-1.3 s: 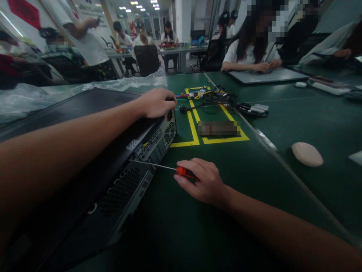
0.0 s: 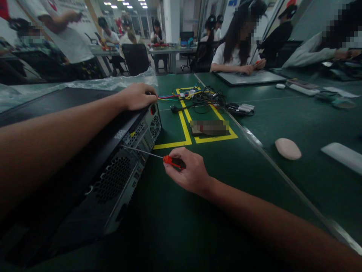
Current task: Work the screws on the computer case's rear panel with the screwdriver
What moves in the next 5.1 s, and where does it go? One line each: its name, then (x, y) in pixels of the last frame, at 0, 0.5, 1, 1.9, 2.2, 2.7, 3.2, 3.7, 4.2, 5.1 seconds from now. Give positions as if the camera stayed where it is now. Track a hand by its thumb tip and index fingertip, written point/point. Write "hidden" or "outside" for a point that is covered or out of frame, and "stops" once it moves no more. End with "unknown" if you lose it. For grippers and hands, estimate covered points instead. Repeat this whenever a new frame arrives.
red-handled screwdriver: (167, 159) (167, 155) (166, 158) (169, 154) (169, 154) (168, 156) (168, 157) (168, 157) (151, 165) (151, 163)
black computer case: (80, 160) (85, 157) (88, 154) (82, 158) (83, 157) (86, 156) (88, 156) (90, 155) (82, 160) (72, 161)
right hand: (166, 163)/(168, 160) (165, 161)/(164, 154) (165, 163)/(165, 157) (167, 160)/(165, 153) (167, 160)/(166, 154) (164, 164)/(164, 153) (165, 163)/(165, 155) (164, 164)/(166, 156) (149, 171)/(149, 164) (149, 169)/(149, 162)

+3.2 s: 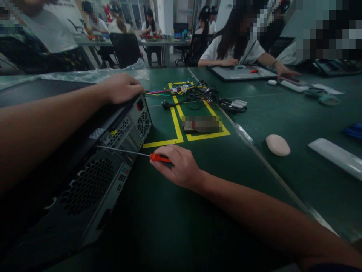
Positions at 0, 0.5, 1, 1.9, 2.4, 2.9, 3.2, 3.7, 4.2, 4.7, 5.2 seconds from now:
red-handled screwdriver: (154, 157) (154, 157) (135, 167) (135, 164) (141, 153) (140, 158) stops
black computer case: (65, 157) (68, 156) (56, 163) (43, 164) (50, 155) (49, 157) (51, 156) (52, 156) (51, 156) (52, 156) (55, 155)
right hand: (151, 164)/(152, 155) (150, 165)/(152, 156) (132, 173)/(133, 166) (133, 172)/(133, 163) (138, 160)/(139, 154) (136, 164)/(137, 151) (138, 163)/(138, 154) stops

